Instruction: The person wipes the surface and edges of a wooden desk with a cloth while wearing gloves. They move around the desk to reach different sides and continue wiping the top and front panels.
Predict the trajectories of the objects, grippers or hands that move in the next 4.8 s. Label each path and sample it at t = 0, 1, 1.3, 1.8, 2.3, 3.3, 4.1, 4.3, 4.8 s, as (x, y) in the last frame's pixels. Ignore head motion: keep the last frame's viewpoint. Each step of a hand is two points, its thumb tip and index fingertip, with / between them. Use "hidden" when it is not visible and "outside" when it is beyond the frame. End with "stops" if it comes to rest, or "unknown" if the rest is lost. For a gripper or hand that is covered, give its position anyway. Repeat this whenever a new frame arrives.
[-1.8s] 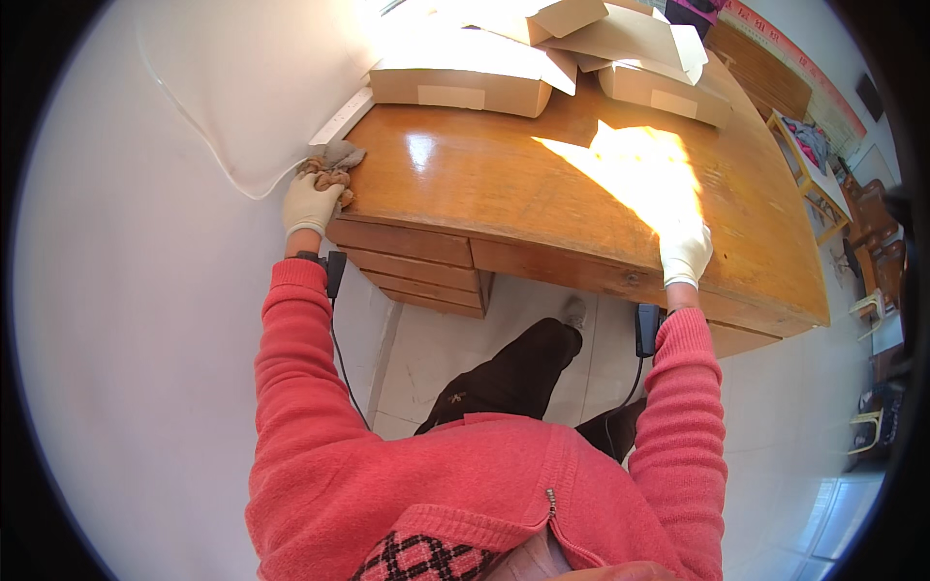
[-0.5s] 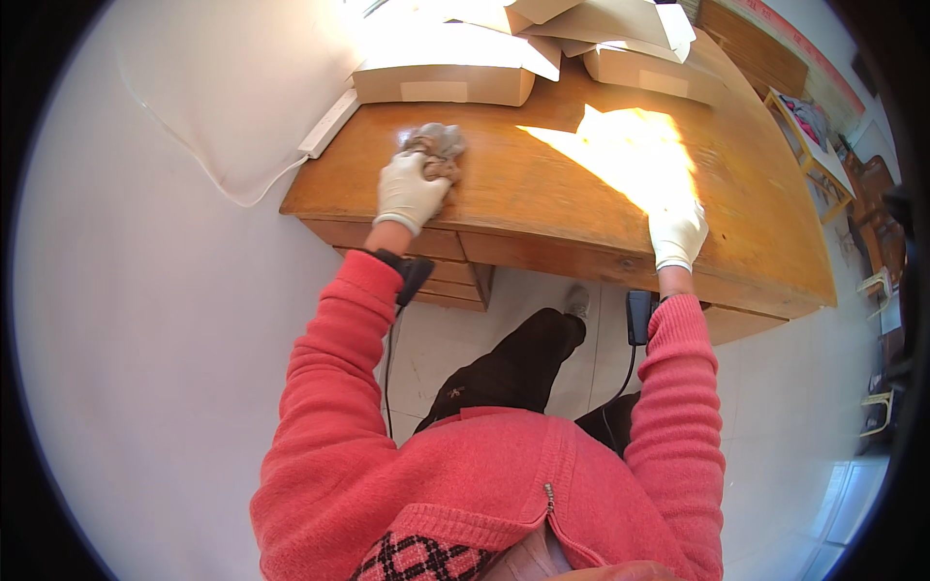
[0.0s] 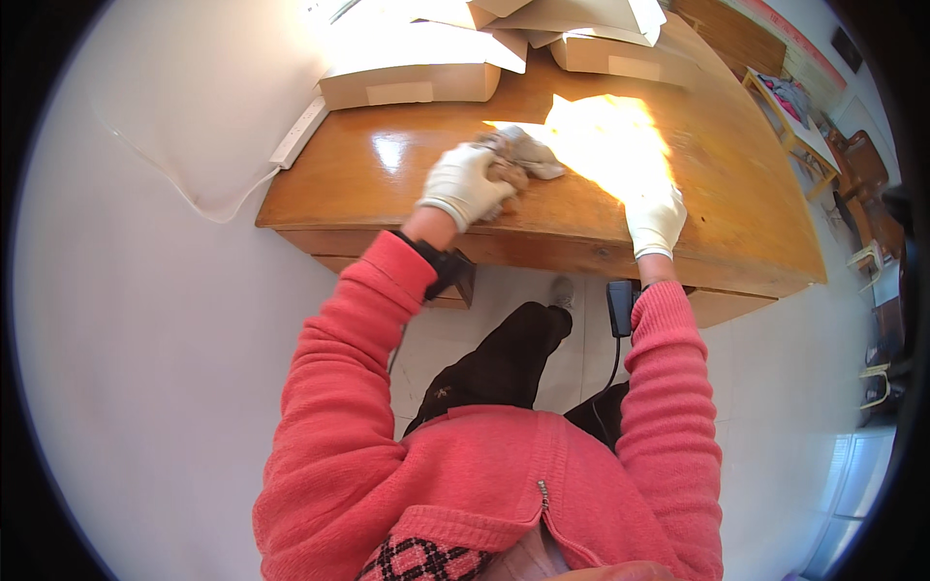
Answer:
gray-brown cleaning cloth: (511, 157) (602, 192) (566, 158) (622, 194) (632, 194) (564, 173) (694, 206) (685, 209) (798, 243)
left hand: (514, 187)/(495, 167) (591, 215)/(595, 194) (573, 178)/(557, 162) (576, 158)/(577, 134) (462, 175)/(448, 153) (460, 177)/(449, 159) (447, 173)/(439, 155) (446, 174)/(437, 158) (440, 176)/(434, 159)
right hand: (638, 181)/(645, 180) (652, 181)/(651, 174) (651, 180)/(653, 179) (662, 170)/(663, 167) (675, 170)/(690, 164) (557, 202)/(568, 174) (668, 228)/(683, 213) (668, 232)/(685, 213) (792, 249)/(803, 246)

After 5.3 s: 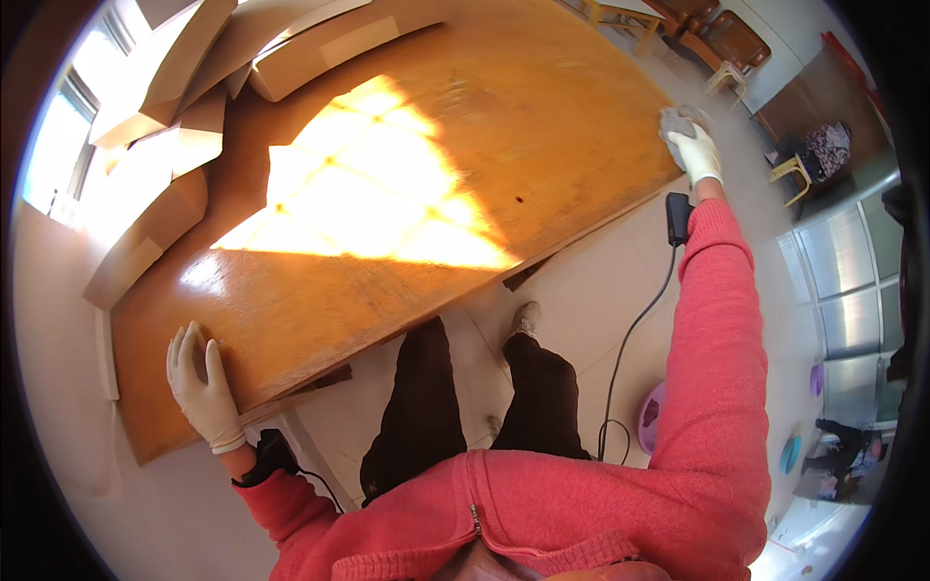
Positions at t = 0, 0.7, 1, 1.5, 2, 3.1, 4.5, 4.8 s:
gray-brown cleaning cloth: (680, 128) (412, 226) (525, 139) (486, 174) (487, 169) (353, 191) (314, 233) (519, 114)
right hand: (667, 133)/(675, 126) (423, 281)/(419, 234) (534, 173)/(539, 153) (450, 234)/(468, 212) (489, 223)/(503, 197) (339, 216)/(342, 183) (333, 267)/(322, 248) (529, 144)/(537, 130)

